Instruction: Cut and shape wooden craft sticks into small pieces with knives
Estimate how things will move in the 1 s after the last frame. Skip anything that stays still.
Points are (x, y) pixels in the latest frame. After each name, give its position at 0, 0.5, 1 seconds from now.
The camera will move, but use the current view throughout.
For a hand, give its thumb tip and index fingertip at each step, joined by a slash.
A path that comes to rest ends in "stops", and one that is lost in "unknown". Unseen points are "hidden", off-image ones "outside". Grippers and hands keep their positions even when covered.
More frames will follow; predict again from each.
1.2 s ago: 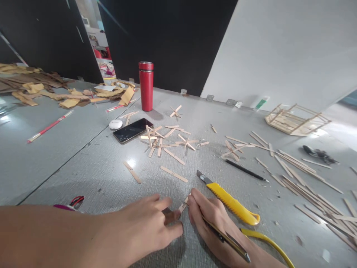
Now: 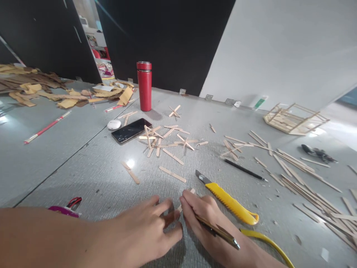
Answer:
black and gold pen: (216, 230) (219, 216) (214, 221)
right hand: (186, 207)/(188, 222) (193, 204)/(184, 211) (188, 205)/(184, 220)

